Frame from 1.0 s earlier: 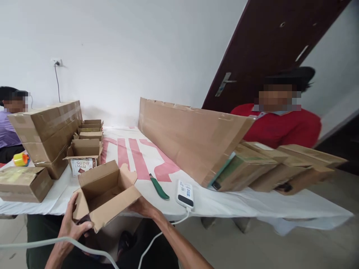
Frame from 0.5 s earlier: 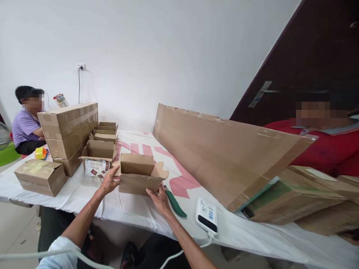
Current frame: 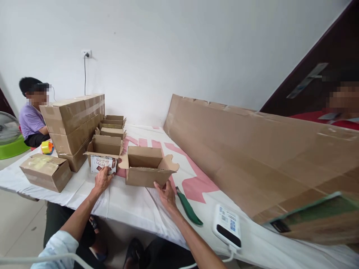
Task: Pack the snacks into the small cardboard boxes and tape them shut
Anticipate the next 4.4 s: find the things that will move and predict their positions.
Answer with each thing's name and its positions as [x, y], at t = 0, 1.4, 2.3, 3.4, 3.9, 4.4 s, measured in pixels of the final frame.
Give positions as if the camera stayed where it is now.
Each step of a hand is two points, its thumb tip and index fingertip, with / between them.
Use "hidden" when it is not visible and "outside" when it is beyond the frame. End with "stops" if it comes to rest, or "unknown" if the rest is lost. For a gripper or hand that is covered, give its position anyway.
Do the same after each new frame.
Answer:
small open cardboard box: [148, 168] [144, 162] [142, 159] hidden [138, 156] [138, 156]
white Super Meal snack packet: [103, 164] hidden [99, 172] [99, 157] stops
small taped cardboard box: [46, 172] [46, 172] [46, 172] [46, 172] [46, 172] [75, 183]
right hand: [155, 182]/[160, 183] [153, 176]/[156, 175] [150, 188]/[149, 182] unknown

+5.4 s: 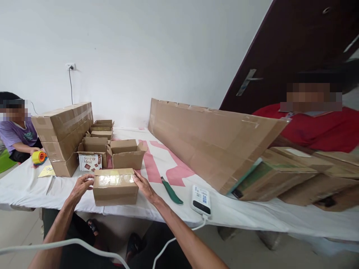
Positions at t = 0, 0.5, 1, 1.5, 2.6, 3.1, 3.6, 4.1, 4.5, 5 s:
green utility knife: [172, 191] [165, 181] [160, 185] [136, 182] [101, 174] [98, 173] [100, 171] [134, 160] [154, 188] [149, 188]
left hand: [96, 180]/[96, 179] [100, 177]/[101, 177] [101, 182]/[102, 178] [93, 181]/[97, 178] [95, 186]/[100, 181] [96, 187]/[99, 181] [96, 186]/[99, 182] [96, 185]/[98, 180] [95, 193]/[97, 177] [95, 197]/[95, 169]

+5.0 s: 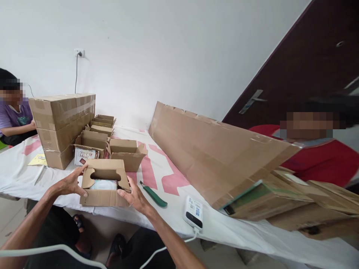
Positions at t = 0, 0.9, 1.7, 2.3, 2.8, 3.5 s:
pink and white soft packet: [104, 185] [104, 185] [104, 185] [101, 190] [99, 190] [97, 187]
left hand: [87, 194]/[90, 164] [78, 172]/[81, 162] [96, 196]/[91, 189] [97, 205]/[89, 203] [98, 205]/[90, 199] [98, 202]/[93, 177]

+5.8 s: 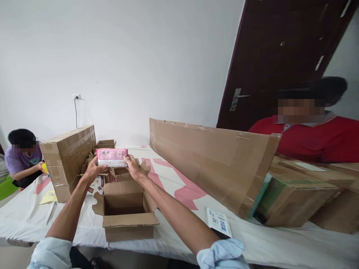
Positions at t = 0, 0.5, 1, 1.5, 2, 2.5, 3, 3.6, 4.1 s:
small open cardboard box: [125, 174] [125, 174] [125, 174] [125, 174] [125, 174] [125, 174] [134, 172] [137, 174] [139, 176]
small taped cardboard box: [126, 210] [126, 210] [126, 210] [126, 210] [132, 230] [129, 214] stops
pink and white soft packet: [112, 157] [114, 150] [117, 160] [109, 180] [83, 181] [93, 195] [93, 202] [90, 209] [90, 209]
left hand: [108, 166]/[106, 157] [111, 158]/[108, 148] [113, 168]/[111, 160] [102, 180]/[104, 176] [75, 191]/[71, 179] [89, 205]/[86, 193] [91, 214]/[91, 200] [99, 194]/[99, 195] [104, 183]/[103, 187]

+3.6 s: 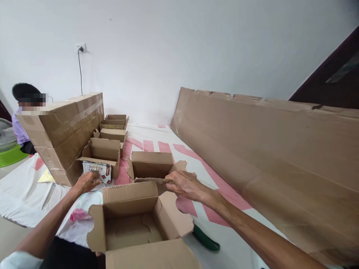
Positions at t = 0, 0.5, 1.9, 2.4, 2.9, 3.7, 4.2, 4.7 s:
small open cardboard box: [153, 169] [155, 169] [139, 163] [109, 153] [106, 151] stops
white Super Meal snack packet: [98, 172] [103, 161] [108, 149] hidden hidden hidden hidden hidden
small taped cardboard box: [137, 227] [137, 227] [137, 227] [137, 227] [137, 227] [147, 248] [148, 226] [146, 206]
pink and white soft packet: [84, 208] [84, 208] [84, 208] [84, 208] [84, 208] [111, 174] stops
left hand: [99, 181]/[99, 181] [107, 166]/[105, 170] [135, 178]/[136, 171] [97, 158]/[101, 159] [87, 188]/[97, 174] [102, 178]/[111, 167] [102, 175]/[110, 164] [102, 174]/[110, 162]
right hand: [172, 186]/[175, 191] [174, 185]/[176, 193] [155, 176]/[155, 183] [148, 173]/[142, 163] [161, 201]/[159, 189] [179, 224]/[188, 228] [179, 215]/[196, 224] unknown

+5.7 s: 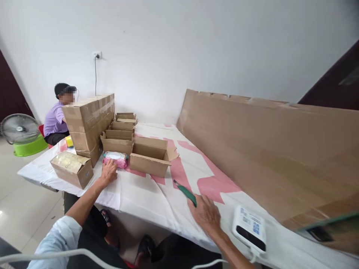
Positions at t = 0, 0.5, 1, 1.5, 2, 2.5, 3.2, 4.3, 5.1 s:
green utility knife: [187, 194] [187, 193] [187, 191] [187, 193] [191, 199] [191, 199] [191, 199] [169, 180] [125, 178]
small cardboard box with thick yellowish tape: [72, 169] [72, 169] [92, 176] [114, 183] [124, 187] [126, 187] [128, 189] [129, 190] [128, 193]
left hand: [115, 173]/[119, 165] [72, 157]/[69, 154] unknown
right hand: [192, 199]/[192, 200] [191, 198]/[192, 200] [191, 197]/[191, 196] [191, 198]/[192, 196] [148, 185]/[145, 179] [147, 190]/[147, 187] [152, 196]/[150, 193] [170, 184]/[169, 186] [129, 180]/[127, 181]

